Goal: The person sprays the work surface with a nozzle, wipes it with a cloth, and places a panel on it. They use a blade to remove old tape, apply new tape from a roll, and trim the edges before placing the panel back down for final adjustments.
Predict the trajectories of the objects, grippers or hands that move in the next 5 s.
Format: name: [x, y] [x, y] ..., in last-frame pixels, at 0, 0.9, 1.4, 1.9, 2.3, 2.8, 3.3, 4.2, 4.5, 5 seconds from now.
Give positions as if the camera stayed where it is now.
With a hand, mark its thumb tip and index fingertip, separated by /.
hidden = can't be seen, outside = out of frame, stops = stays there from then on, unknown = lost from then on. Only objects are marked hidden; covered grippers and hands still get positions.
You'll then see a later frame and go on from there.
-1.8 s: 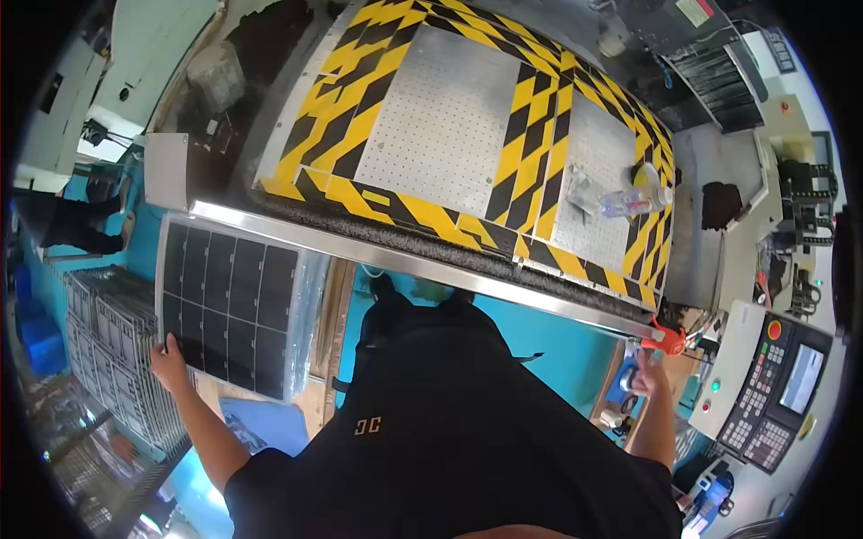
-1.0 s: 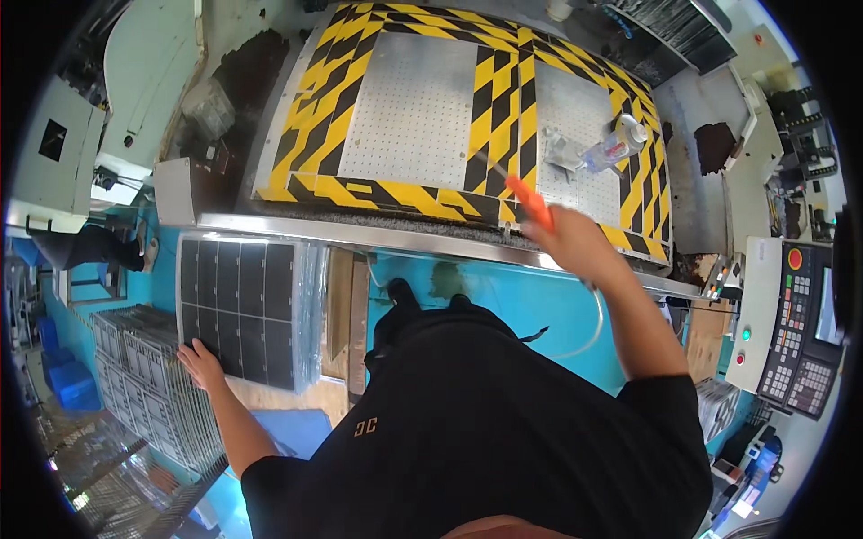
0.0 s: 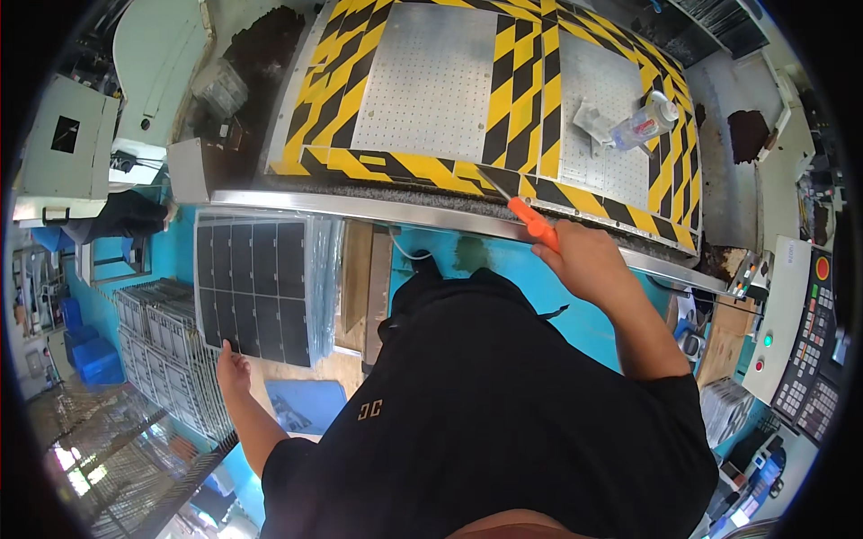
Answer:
orange air blow gun: [535, 225] [526, 312] [673, 283] [686, 278] stops
black gridded panel: [252, 291] [237, 400] [382, 142] [450, 72] [440, 87] [436, 90] [436, 93] [436, 87] [434, 83] [447, 93]
left hand: [223, 339]/[228, 352] [223, 386]/[217, 367] [283, 138]/[285, 133] [371, 42]/[379, 29] [353, 144]/[378, 104] [354, 146]/[377, 106] [354, 146]/[377, 106] [355, 155]/[377, 106] [354, 158]/[378, 103] unknown
right hand: [538, 249]/[559, 241] [548, 333]/[540, 314] [695, 228]/[708, 213] [542, 107]/[542, 97] [517, 126]/[517, 120] [512, 123]/[517, 124] stops

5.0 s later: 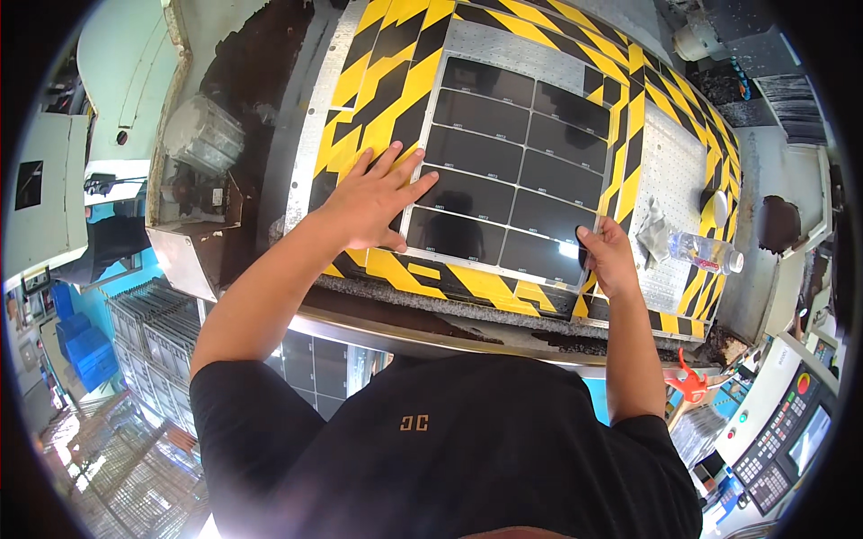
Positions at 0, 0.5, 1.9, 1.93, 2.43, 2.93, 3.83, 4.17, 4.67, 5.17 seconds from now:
right hand: [580, 227]/[583, 225] [585, 228]/[589, 226] [655, 271]/[661, 275] [656, 273]/[662, 277] [675, 291]/[677, 292] [661, 301]/[663, 303] [641, 274]/[652, 255] [625, 281]/[628, 270] [602, 285]/[602, 255] [601, 285]/[596, 261]

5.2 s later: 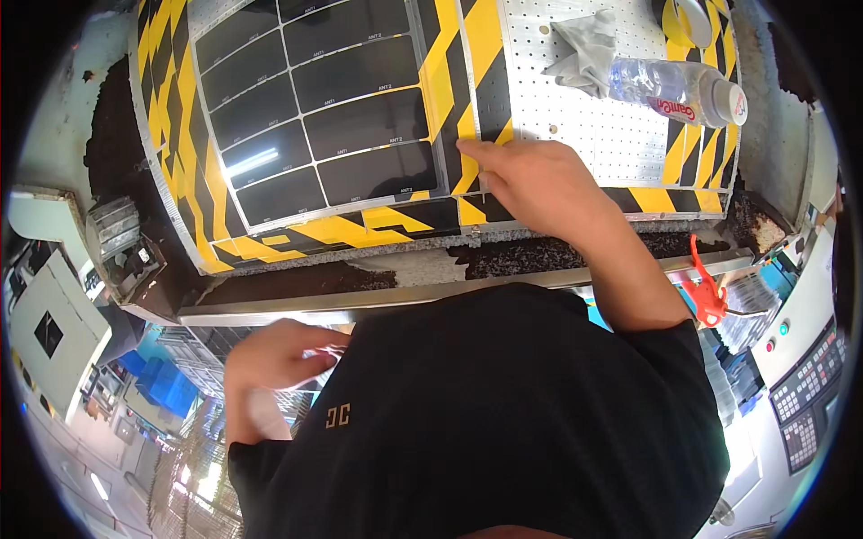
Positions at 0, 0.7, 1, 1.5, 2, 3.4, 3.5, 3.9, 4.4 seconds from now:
clear plastic water bottle: [674, 90] [674, 90] [674, 90] [674, 90] [674, 90] outside outside stops
small metal blade: hidden hidden hidden hidden hidden [663, 85] [663, 85] [671, 94] [642, 35]
left hand: [329, 358]/[349, 340] [325, 99]/[321, 68] [345, 57]/[340, 23] [359, 42]/[354, 9] [374, 42]/[360, 7] unknown
right hand: [494, 175]/[473, 144] [535, 159]/[519, 119] [567, 154]/[563, 117] [602, 156]/[603, 124] [679, 255]/[664, 171] outside outside [668, 108]/[679, 93] [645, 58]/[652, 53]

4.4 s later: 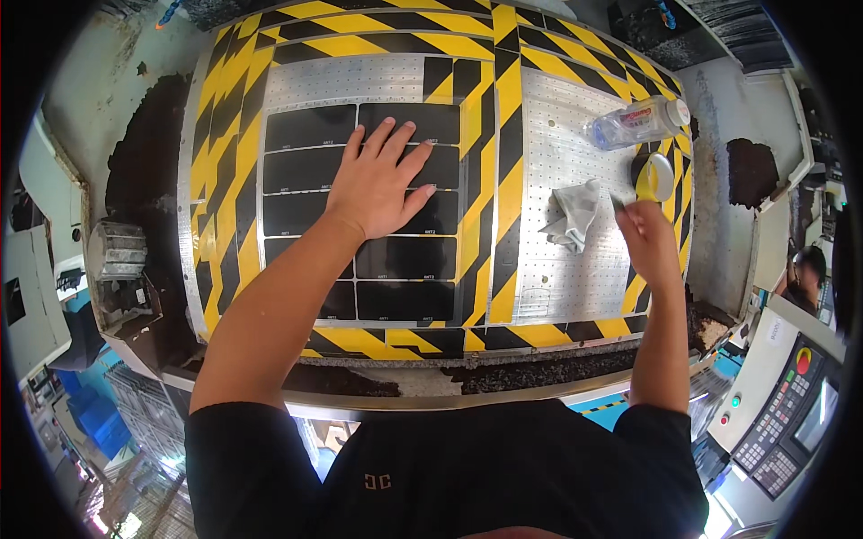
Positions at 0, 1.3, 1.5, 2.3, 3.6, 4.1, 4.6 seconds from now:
black gridded panel: [357, 213] [357, 213] [357, 213] [352, 208] [227, 433] [234, 446] [234, 446]
small metal blade: [619, 205] [508, 157] [501, 202] [477, 278] [480, 305] [486, 305] [468, 288]
right hand: [617, 218]/[623, 213] [522, 171]/[519, 156] [514, 216]/[511, 203] [474, 276]/[474, 281] [482, 297]/[488, 298] [476, 301]/[483, 312] [463, 289]/[465, 298]

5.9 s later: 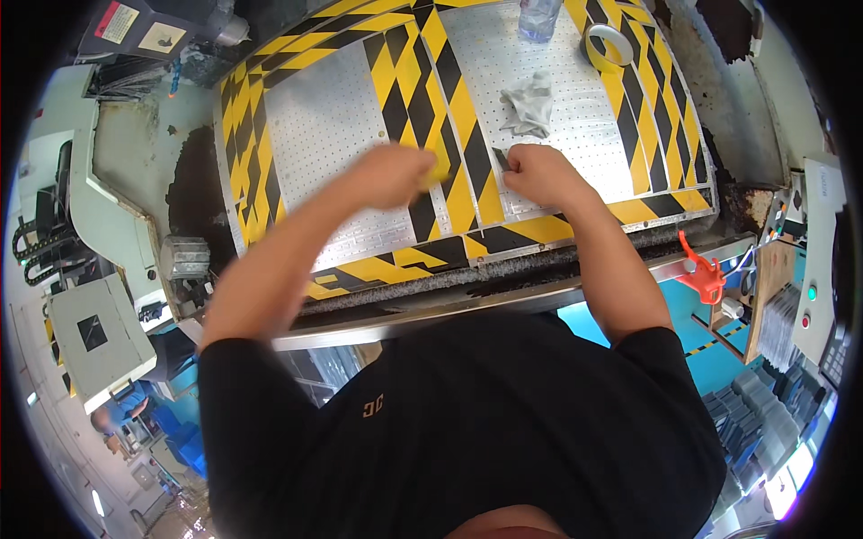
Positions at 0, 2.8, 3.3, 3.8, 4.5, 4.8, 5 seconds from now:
small metal blade: [502, 159] [490, 183] [482, 185] [470, 194] stops
yellow-black tape strip: [426, 115] hidden [143, 268] [151, 279] [159, 310] [153, 302] [160, 305]
yellow-black tape strip: [398, 124] [398, 124] [403, 129] [395, 117] [248, 14] [202, 94] [175, 174]
right hand: [511, 174]/[518, 171] [492, 192]/[506, 209] [446, 219]/[466, 236] [433, 191]/[435, 202] unknown

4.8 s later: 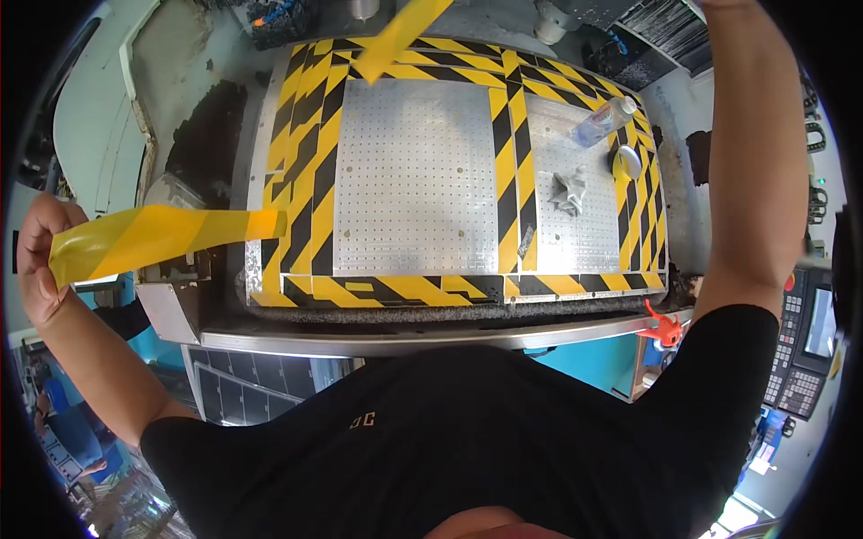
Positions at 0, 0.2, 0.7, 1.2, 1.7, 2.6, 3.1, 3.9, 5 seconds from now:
orange air blow gun: [663, 330] [663, 330] [663, 330] [663, 330] [663, 330] [663, 330] [682, 296] [436, 150] [620, 436]
yellow-black tape strip: [164, 233] [174, 241] [163, 247] [177, 231] [218, 215] [260, 201] [193, 255] [178, 307] [408, 232]
yellow-black tape strip: [463, 51] [448, 91] [428, 111] [490, 188] [494, 202] [506, 211] stops
left hand: [53, 290]/[62, 237] [52, 294]/[67, 241] [57, 298]/[70, 243] [71, 266]/[88, 219] [86, 236]/[104, 183] [70, 217]/[138, 163] [53, 301]/[86, 227] [62, 401]/[68, 325] [278, 88]/[325, 107]

